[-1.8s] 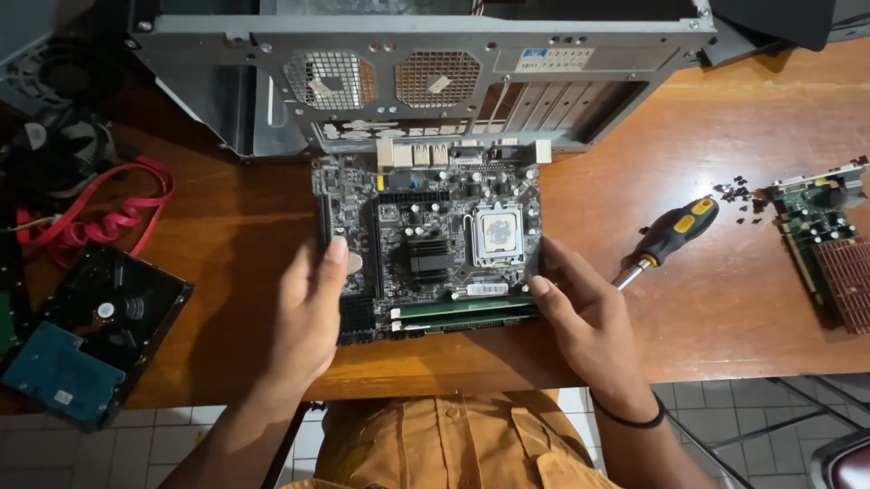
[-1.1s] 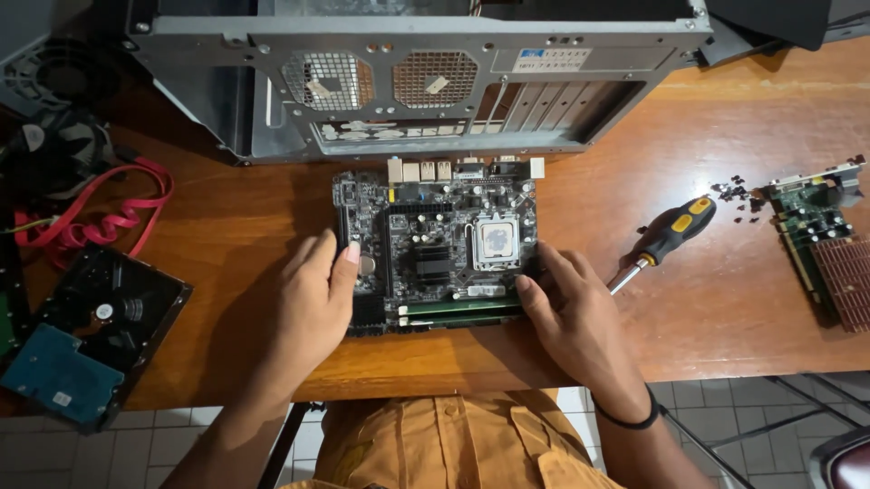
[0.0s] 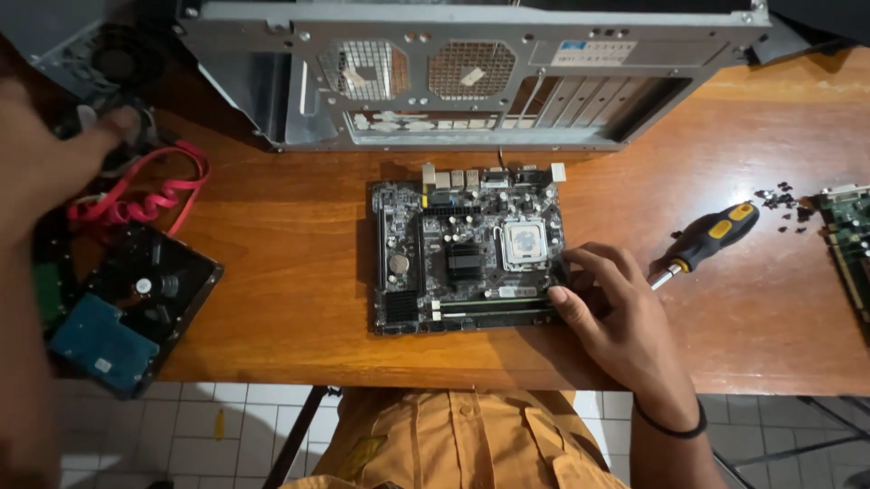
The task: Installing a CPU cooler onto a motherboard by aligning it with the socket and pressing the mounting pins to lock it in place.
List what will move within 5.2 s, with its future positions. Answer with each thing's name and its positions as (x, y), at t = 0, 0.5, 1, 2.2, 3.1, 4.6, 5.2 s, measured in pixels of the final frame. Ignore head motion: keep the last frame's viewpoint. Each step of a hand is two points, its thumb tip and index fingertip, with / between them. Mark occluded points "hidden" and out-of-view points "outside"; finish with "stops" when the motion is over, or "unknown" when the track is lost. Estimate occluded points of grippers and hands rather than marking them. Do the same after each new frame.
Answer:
black motherboard: (469, 253) (469, 255) (470, 253) (486, 247) stops
CPU cooler with black fan and finned heatsink: (102, 132) (111, 132) hidden (429, 185) (474, 231) (466, 237) (392, 167)
left hand: (128, 113)/(53, 108) (163, 126)/(109, 89) unknown
right hand: (555, 293)/(560, 258) (555, 294)/(557, 260) (559, 289)/(560, 257) (539, 311)/(554, 268) (502, 315)/(561, 299) (521, 307)/(556, 310) (631, 245)/(623, 246)

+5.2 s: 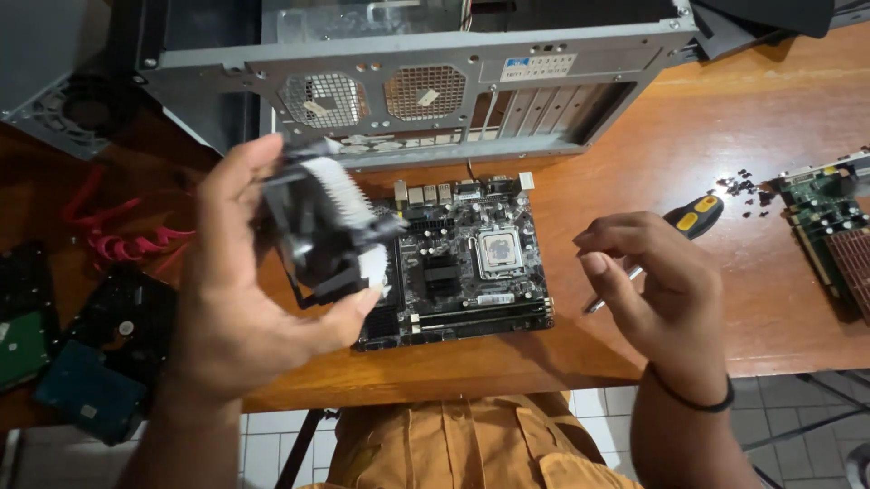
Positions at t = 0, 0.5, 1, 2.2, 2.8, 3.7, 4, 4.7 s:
CPU cooler with black fan and finned heatsink: (324, 220) (461, 308) (382, 232) (388, 237) (414, 224) (375, 205) (381, 200) (375, 197)
left hand: (370, 292)/(290, 154) (409, 388)/(494, 228) (297, 217)/(431, 154) (330, 244)/(393, 181) (380, 238)/(410, 182) (328, 212)/(352, 163) (337, 213)/(362, 155) (340, 208)/(345, 205)
right hand: (590, 254)/(585, 255) (553, 275)/(511, 211) (521, 299)/(507, 266) (545, 273)/(528, 241) (531, 266)/(519, 255) (512, 222)/(501, 211) (503, 234)/(491, 229) (482, 221)/(478, 223)

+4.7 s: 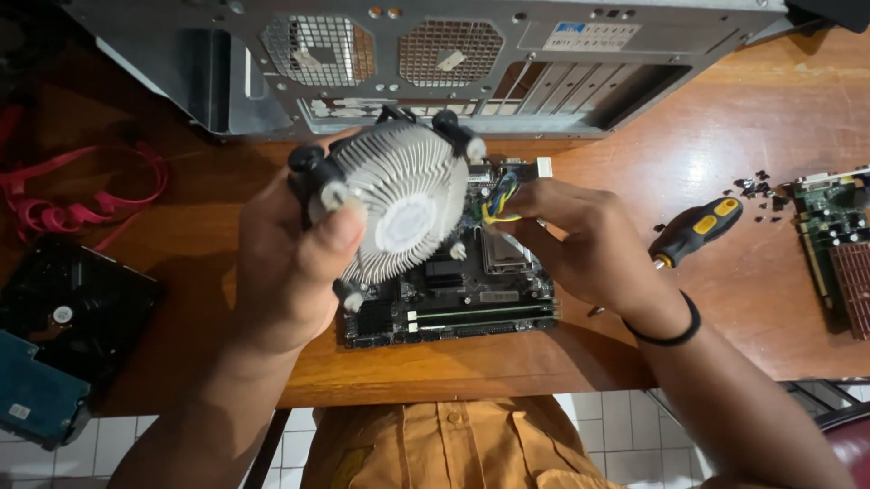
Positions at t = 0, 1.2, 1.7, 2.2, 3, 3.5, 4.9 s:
CPU cooler with black fan and finned heatsink: (391, 198) (371, 185) stops
left hand: (349, 213)/(350, 202) (351, 187)/(362, 187) (350, 188)/(358, 188) (336, 176)/(335, 203) (332, 165)/(330, 197) (333, 165)/(329, 196) (337, 172)/(330, 207)
right hand: (502, 220)/(499, 223) (475, 214)/(478, 219) (478, 209)/(482, 219) (478, 235)/(484, 225) (457, 211)/(482, 220) (465, 200)/(476, 207) (441, 216)/(460, 218)

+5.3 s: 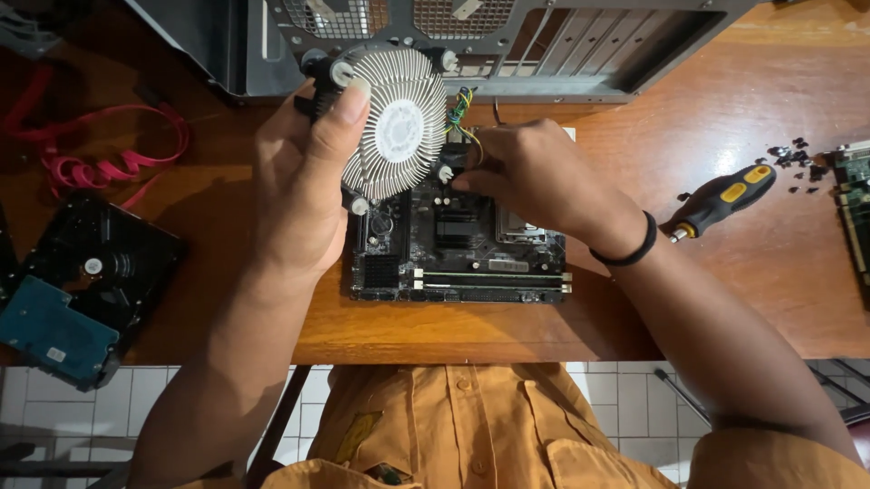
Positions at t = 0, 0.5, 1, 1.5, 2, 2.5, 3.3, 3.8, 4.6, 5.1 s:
CPU cooler with black fan and finned heatsink: (383, 122) (392, 125) (387, 133) (475, 193) (509, 238) (541, 217) (588, 217) (593, 242) (523, 193) (519, 195)
left hand: (354, 105)/(358, 141) (360, 107)/(354, 145) (339, 116)/(373, 91) (446, 268)/(468, 127) (523, 276)/(547, 225) (524, 278)/(566, 203) (522, 297)/(519, 101) (496, 212)/(523, 192) (482, 169)/(489, 160) (481, 165)/(467, 174)
right hand: (459, 186)/(483, 178) (464, 194)/(494, 182) (474, 198)/(478, 178) (529, 159)/(513, 135) (546, 124)/(507, 124) (606, 255)/(539, 87) (614, 298)/(587, 159) (617, 303)/(583, 180) (501, 244)/(570, 134) (493, 237)/(574, 142)

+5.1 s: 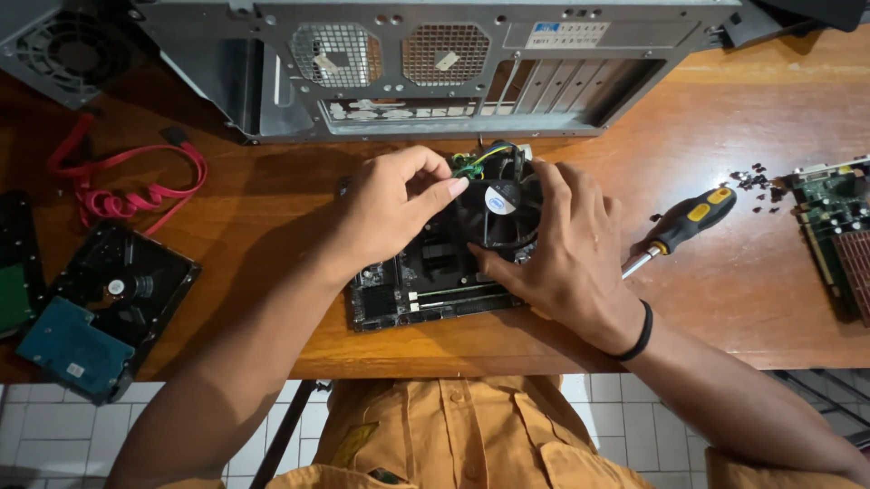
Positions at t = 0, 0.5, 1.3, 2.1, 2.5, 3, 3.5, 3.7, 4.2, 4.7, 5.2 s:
CPU cooler with black fan and finned heatsink: (498, 209) (516, 199) (500, 210) (503, 207) (504, 203) (510, 215) (504, 214) stops
left hand: (463, 182)/(451, 191) (476, 219)/(479, 180) (479, 236)/(479, 182) (475, 240)/(469, 163) (469, 211)/(468, 177) (478, 225)/(466, 211) (468, 220)/(462, 214) (470, 221)/(463, 216) (464, 247)/(459, 241) (457, 247)/(452, 245) (456, 254)/(451, 243)
right hand: (477, 248)/(543, 162) (486, 241)/(556, 158) (545, 244)/(534, 187) (505, 259)/(511, 159) (482, 258)/(518, 156) (506, 272)/(520, 164) (515, 261)/(522, 156) (515, 260)/(523, 156) (518, 265)/(524, 163) (522, 259)/(521, 164) (523, 266)/(521, 176)

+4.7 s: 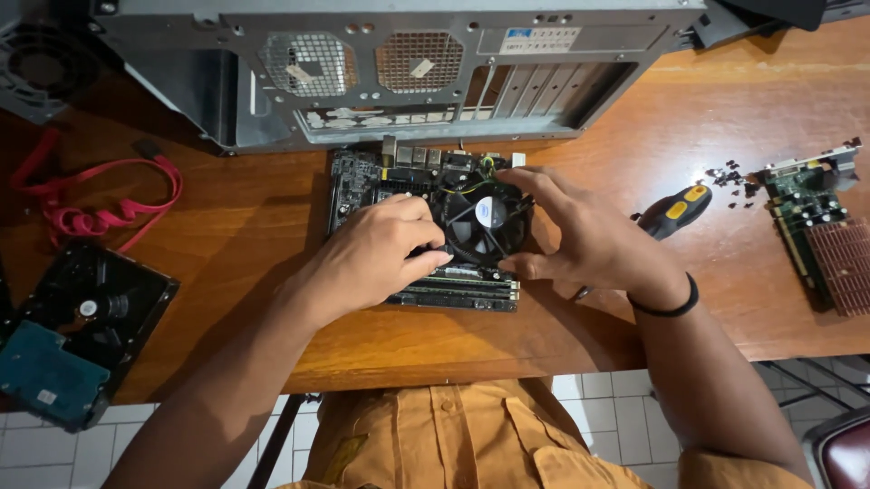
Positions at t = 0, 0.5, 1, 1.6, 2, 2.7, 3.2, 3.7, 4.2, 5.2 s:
black motherboard: (428, 224) (428, 224) (428, 224) (428, 224) (428, 224) (444, 234) (483, 224) (496, 161) (493, 155) (519, 172)
CPU cooler with black fan and finned heatsink: (487, 221) (485, 225) (487, 225) (487, 226) (487, 220) (504, 236) hidden hidden hidden hidden
left hand: (441, 254)/(436, 253) (440, 262)/(434, 251) (475, 236)/(480, 169) (465, 268)/(473, 172) (359, 234)/(311, 205) (330, 298)/(387, 244) (360, 249)/(336, 184) (442, 253)/(458, 211) (435, 259)/(450, 209) (445, 278)/(442, 233)
right hand: (506, 264)/(500, 170) (507, 271)/(501, 181) (533, 271)/(519, 264) (513, 261)/(523, 176) (457, 333)/(471, 241) (453, 318)/(525, 241) (513, 311)/(507, 311) (534, 264)/(538, 251) (521, 272)/(523, 218) (530, 268)/(546, 221)

